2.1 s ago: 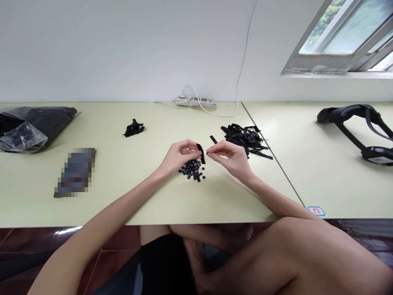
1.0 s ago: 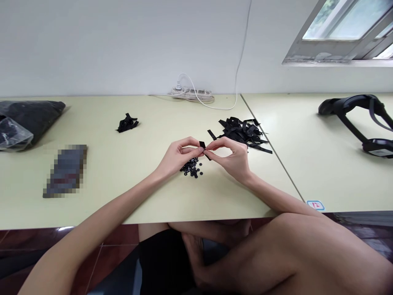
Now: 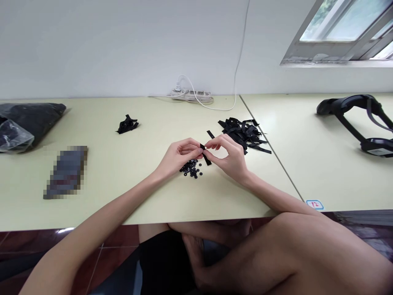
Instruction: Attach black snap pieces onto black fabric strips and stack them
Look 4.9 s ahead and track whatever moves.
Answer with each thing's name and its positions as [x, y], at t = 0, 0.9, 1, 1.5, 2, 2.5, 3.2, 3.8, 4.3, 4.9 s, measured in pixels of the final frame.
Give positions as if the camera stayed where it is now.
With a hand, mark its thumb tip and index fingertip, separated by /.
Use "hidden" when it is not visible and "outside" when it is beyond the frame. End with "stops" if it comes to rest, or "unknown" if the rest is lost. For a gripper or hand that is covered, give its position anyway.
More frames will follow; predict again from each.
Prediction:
black fabric strip: [204, 153] [206, 155] [206, 155] [203, 152] [204, 149] [201, 152] [206, 156] [193, 141] [194, 142] [197, 146]
left hand: [207, 151]/[202, 151] [206, 150]/[206, 150] [205, 151]/[206, 150] [205, 149]/[201, 150] [209, 152]/[203, 152] [206, 149]/[200, 147] [202, 153]/[204, 154] [191, 139]/[188, 138] [193, 140]/[189, 141] [196, 143]/[192, 144]
right hand: [206, 149]/[206, 150] [208, 149]/[207, 152] [208, 150]/[206, 152] [204, 150]/[205, 150] [205, 148]/[207, 149] [202, 153]/[203, 149] [209, 152]/[206, 154] [197, 174]/[199, 166] [197, 179]/[197, 171] [195, 178]/[195, 170]

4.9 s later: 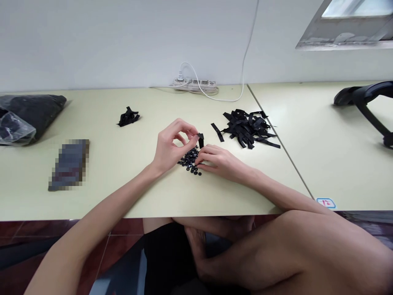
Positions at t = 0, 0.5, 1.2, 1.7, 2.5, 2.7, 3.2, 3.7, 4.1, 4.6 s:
black fabric strip: [201, 139] [203, 141] [209, 149] [207, 148] [205, 149] [206, 150] [206, 150] [206, 144] [205, 144] [204, 141]
left hand: [199, 136]/[195, 137] [203, 139]/[198, 139] [204, 146]/[206, 148] [206, 145]/[205, 146] [204, 145]/[205, 145] [201, 145]/[204, 147] [204, 147]/[206, 149] [207, 145]/[202, 145] [210, 142]/[201, 146] [205, 144]/[202, 145]
right hand: [197, 172]/[198, 165] [193, 170]/[199, 163] [212, 143]/[210, 145] [211, 144]/[207, 146] [209, 145]/[207, 145] [209, 145]/[206, 145] [210, 147]/[211, 152] [207, 148]/[209, 151] [209, 147]/[213, 155] [207, 147]/[208, 149]

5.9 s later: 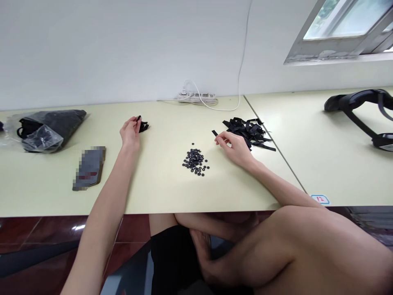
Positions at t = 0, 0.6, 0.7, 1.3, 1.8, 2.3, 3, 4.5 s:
black fabric strip: hidden hidden hidden hidden hidden [222, 129] [209, 137] [195, 152]
left hand: [136, 121]/[134, 118] [150, 123]/[154, 118] [159, 127]/[166, 126] [162, 132]/[166, 137] [160, 132]/[163, 137] [161, 132]/[165, 137] [186, 137]/[192, 136] [199, 155]/[197, 151]
right hand: [217, 138]/[216, 144] [205, 157]/[201, 155] [216, 143]/[210, 143] [225, 138]/[220, 138] [226, 136]/[222, 137] [223, 131]/[224, 132] [212, 140]/[212, 140] [200, 153]/[201, 157]

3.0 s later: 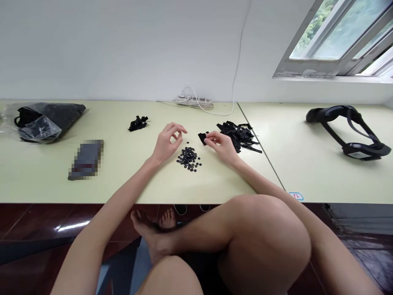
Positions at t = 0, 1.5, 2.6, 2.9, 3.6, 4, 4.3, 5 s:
black fabric strip: [203, 137] [189, 149] [184, 140] [187, 143] [188, 146] [190, 148] [191, 148] [195, 152]
left hand: [181, 135]/[186, 134] [192, 152]/[190, 149] [190, 140]/[185, 143] [192, 143]/[187, 145] [192, 143]/[188, 145] [194, 146]/[189, 147] [194, 148]/[190, 148] [195, 149]/[193, 148]
right hand: [204, 140]/[205, 140] [193, 151]/[194, 155] [192, 162]/[191, 166] [190, 161]/[191, 165] [193, 154]/[192, 155] [195, 150]/[193, 149] [194, 151]/[194, 150] [196, 149]/[196, 150]

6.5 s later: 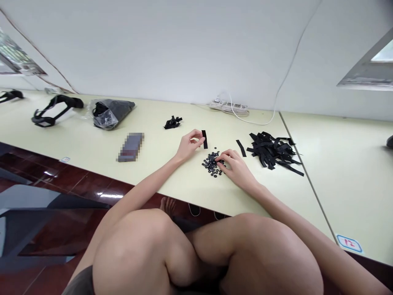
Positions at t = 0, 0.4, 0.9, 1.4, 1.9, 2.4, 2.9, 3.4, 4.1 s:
black fabric strip: [204, 139] [205, 140] [211, 145] [212, 145] [215, 149] [223, 157] stops
left hand: [206, 138]/[202, 139] [207, 139]/[202, 140] [212, 143]/[207, 144] [214, 146]/[208, 144] [216, 149]/[213, 147] [219, 156]/[222, 157] stops
right hand: [219, 162]/[215, 163] [224, 159]/[223, 162] [222, 162]/[222, 165] [223, 166]/[220, 166] [222, 170]/[223, 173] [226, 155]/[225, 155] [227, 155]/[224, 157] stops

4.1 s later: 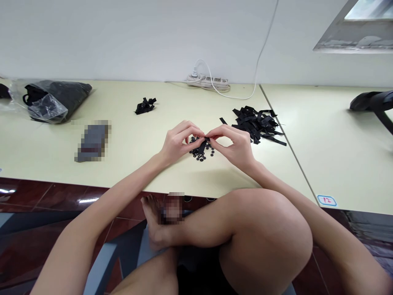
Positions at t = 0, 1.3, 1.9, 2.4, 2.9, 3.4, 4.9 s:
black fabric strip: [206, 140] [202, 130] [203, 132] [205, 131] [205, 131] [206, 130] hidden
left hand: [203, 138]/[204, 137] [206, 136]/[199, 137] [207, 137]/[204, 134] [205, 132]/[200, 133] [199, 131]/[199, 132] [198, 130]/[198, 130] [153, 106]/[152, 112]
right hand: [210, 138]/[205, 139] [208, 139]/[206, 141] [210, 138]/[209, 137] [210, 137]/[211, 138] [214, 133]/[212, 136] [215, 131]/[213, 135] [230, 123]/[228, 124]

